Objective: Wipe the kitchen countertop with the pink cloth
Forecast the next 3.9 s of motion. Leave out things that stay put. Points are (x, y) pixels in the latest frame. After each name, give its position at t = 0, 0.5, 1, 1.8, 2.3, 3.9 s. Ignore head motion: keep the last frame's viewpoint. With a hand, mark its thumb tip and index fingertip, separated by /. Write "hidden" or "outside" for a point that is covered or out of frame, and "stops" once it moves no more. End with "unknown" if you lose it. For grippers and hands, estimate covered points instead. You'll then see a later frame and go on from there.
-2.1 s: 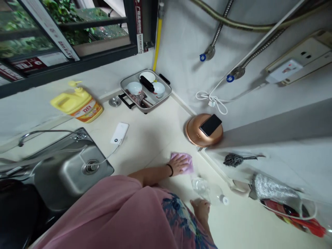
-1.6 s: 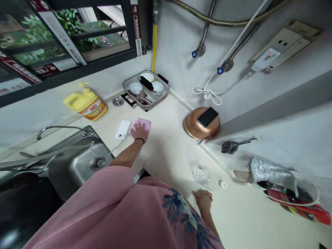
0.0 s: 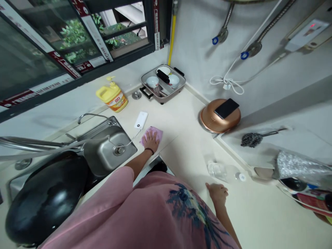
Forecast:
pink cloth: (152, 137) (155, 114) (172, 133) (178, 139) (183, 143) (130, 113)
left hand: (158, 140)/(155, 133) (162, 119)/(159, 115) (175, 139)/(176, 131) unknown

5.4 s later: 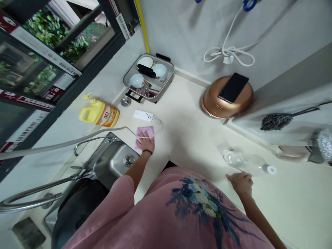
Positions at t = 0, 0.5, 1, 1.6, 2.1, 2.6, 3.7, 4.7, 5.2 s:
pink cloth: (145, 138) (160, 139) (137, 140) (138, 140) (181, 139) (129, 129) (129, 121) (139, 111) (155, 135)
clear plastic bottle: (248, 163) (248, 164) (205, 148) (189, 147) (243, 163) (247, 166) stops
left hand: (152, 138)/(145, 132) (165, 143)/(162, 134) (144, 140)/(137, 135) (144, 141)/(137, 135) (185, 148)/(186, 139) (136, 127)/(129, 123) (134, 120)/(129, 116) (146, 113)/(142, 107) (161, 137)/(158, 129)
right hand: (229, 172)/(244, 172) (232, 161)/(256, 162) (210, 159)/(216, 146) (191, 155)/(194, 143) (230, 164)/(249, 160) (227, 173)/(239, 172) (225, 175)/(235, 176) stops

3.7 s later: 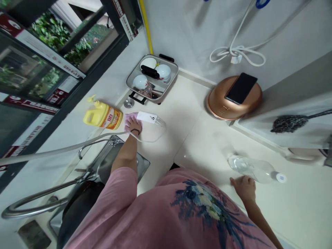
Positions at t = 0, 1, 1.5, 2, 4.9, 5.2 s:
pink cloth: (133, 122) (142, 113) (159, 137) (143, 138) (152, 124) (150, 113)
left hand: (138, 122)/(132, 118) (149, 114)/(145, 109) (165, 139)/(162, 131) (149, 138)/(144, 132) (158, 125)/(154, 119) (155, 113)/(151, 107)
right hand: (232, 178)/(242, 178) (233, 179)/(238, 178) (231, 177)/(240, 176) (244, 161)/(262, 161) unknown

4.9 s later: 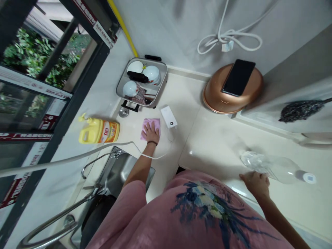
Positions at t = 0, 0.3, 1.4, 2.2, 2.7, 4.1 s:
pink cloth: (151, 129) (147, 118) (171, 145) (189, 147) (182, 115) (178, 120)
left hand: (157, 129)/(152, 123) (152, 117)/(147, 112) (176, 147)/(173, 138) (196, 152)/(193, 141) (192, 119)/(188, 114) (193, 127)/(189, 121)

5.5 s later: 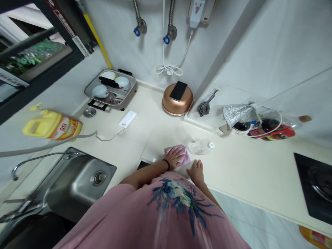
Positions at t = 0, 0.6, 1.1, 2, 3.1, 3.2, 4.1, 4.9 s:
pink cloth: (177, 155) (143, 130) (182, 141) (176, 144) (175, 152) (170, 146) (150, 118) (174, 145)
left hand: (180, 163)/(184, 155) (157, 132)/(154, 128) (185, 146)/(187, 139) (180, 150)/(181, 142) (179, 160)/(181, 152) (176, 154)/(177, 145) (157, 120)/(154, 114) (144, 124)/(140, 119)

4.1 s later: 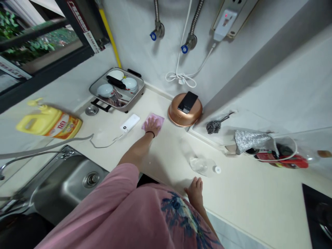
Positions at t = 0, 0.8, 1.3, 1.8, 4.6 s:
pink cloth: (154, 123) (175, 156) (175, 156) (175, 156) (172, 135)
white power bank: (130, 123) (130, 123) (133, 131) (137, 141) (135, 142)
clear plastic bottle: (204, 166) (204, 166) (204, 166) (204, 168) (234, 193)
left hand: (160, 127)/(158, 120) (147, 131)/(143, 125) (135, 135)/(130, 128) (140, 147)/(133, 136) (178, 140)/(174, 133)
right hand: (186, 187)/(194, 178) (186, 186)/(195, 177) (187, 186)/(195, 178) (195, 175)/(210, 171) (212, 208)/(222, 198)

